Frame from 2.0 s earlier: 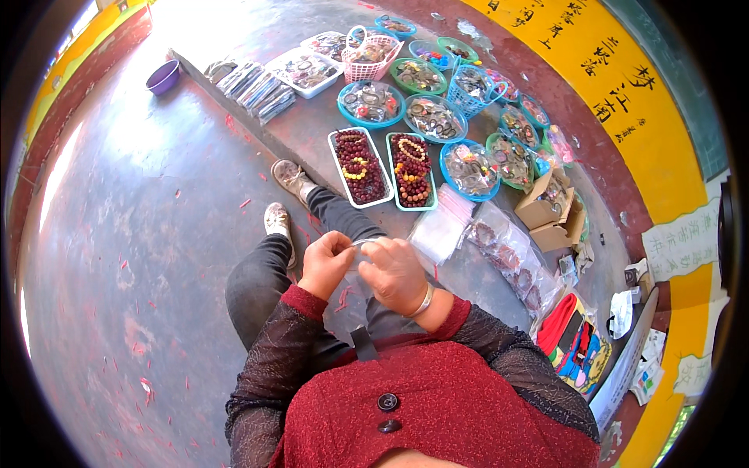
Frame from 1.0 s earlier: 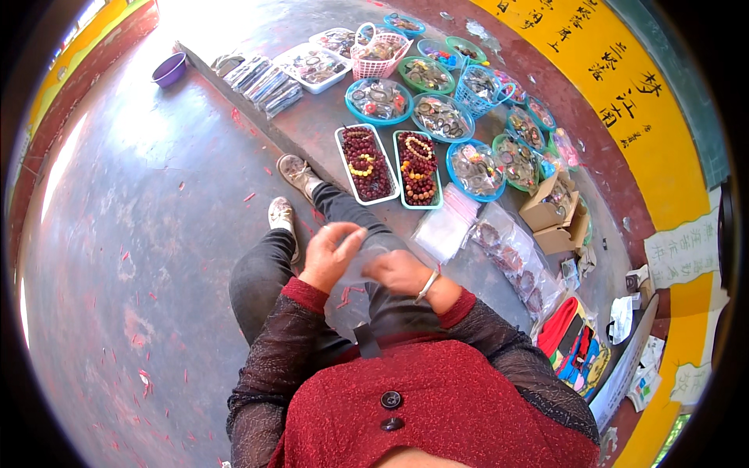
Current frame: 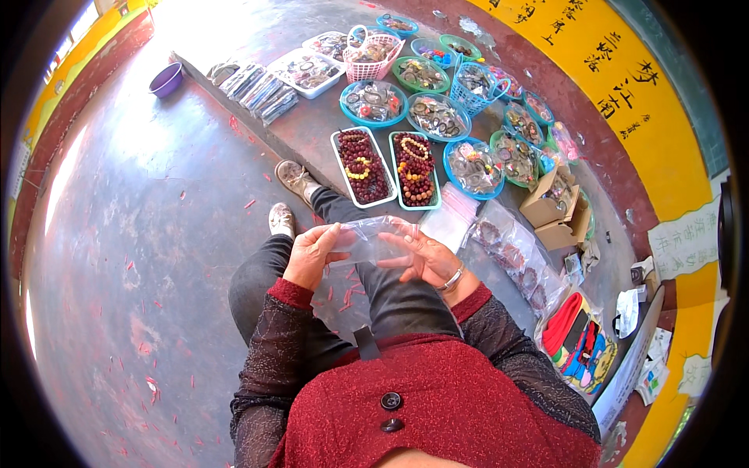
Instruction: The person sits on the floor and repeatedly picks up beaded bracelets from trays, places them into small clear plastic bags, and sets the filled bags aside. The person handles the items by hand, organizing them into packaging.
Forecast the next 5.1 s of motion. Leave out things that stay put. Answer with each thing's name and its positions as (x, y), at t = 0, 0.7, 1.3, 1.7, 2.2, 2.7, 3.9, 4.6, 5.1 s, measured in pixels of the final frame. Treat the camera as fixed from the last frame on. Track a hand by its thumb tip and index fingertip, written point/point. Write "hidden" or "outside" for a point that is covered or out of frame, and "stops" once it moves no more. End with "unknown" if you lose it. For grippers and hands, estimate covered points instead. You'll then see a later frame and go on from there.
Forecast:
small clear zip bag: (367, 240) (360, 235) (343, 231) (322, 232) (333, 233) (338, 236) (333, 233) (333, 233) (341, 239)
white rectangular tray of bracelets: (363, 167) (363, 167) (363, 167) (363, 167) (363, 167) (363, 167) (388, 211) stops
left hand: (333, 227)/(347, 229) (328, 224)/(321, 210) (330, 242)/(330, 228) (298, 230)/(299, 221) (311, 229)/(312, 224) (317, 233)/(318, 228) (311, 231)/(312, 225) (313, 229)/(313, 225) (319, 235)/(321, 231)
right hand: (408, 235)/(391, 220) (387, 238)/(380, 229) (344, 259)/(340, 246) (376, 230)/(370, 217) (416, 208)/(409, 212) (429, 211)/(424, 213) (415, 255)/(412, 253) (406, 214)/(404, 211) (402, 205)/(405, 204)

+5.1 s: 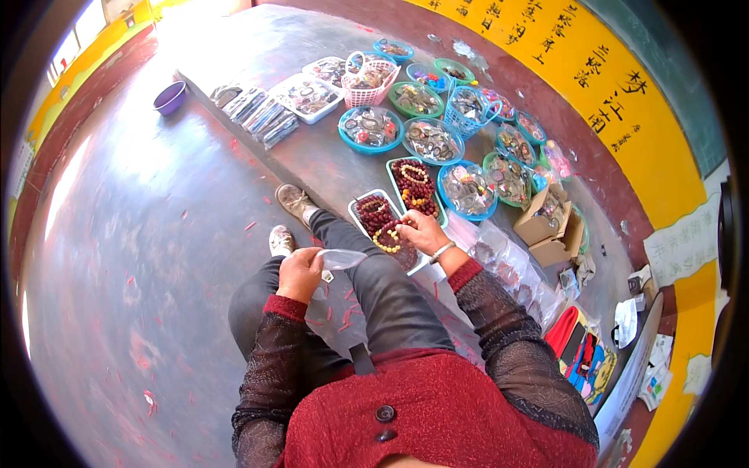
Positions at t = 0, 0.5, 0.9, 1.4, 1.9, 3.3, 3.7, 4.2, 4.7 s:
small clear zip bag: (339, 260) (388, 335) (384, 364) (384, 352) (386, 321) (372, 322) (369, 326) (358, 325) (350, 299)
dark red beaded bracelet: (405, 240) (400, 300) (362, 322) (360, 310) (382, 294) (379, 310) (363, 331) (365, 333) (365, 316)
left hand: (319, 256)/(320, 252) (376, 324)/(385, 319) (352, 347)/(367, 341) (341, 329)/(356, 330) (347, 295)/(360, 294) (367, 317)/(370, 309) (358, 310)/(361, 317) (335, 305)/(351, 310) (277, 302)/(331, 272)
right hand: (398, 228)/(400, 226) (417, 284)/(406, 283) (402, 327)/(388, 277) (370, 339)/(341, 296) (393, 307)/(382, 279) (380, 316)/(383, 296) (391, 294)/(386, 289) (381, 334)/(355, 300) (376, 312)/(363, 306)

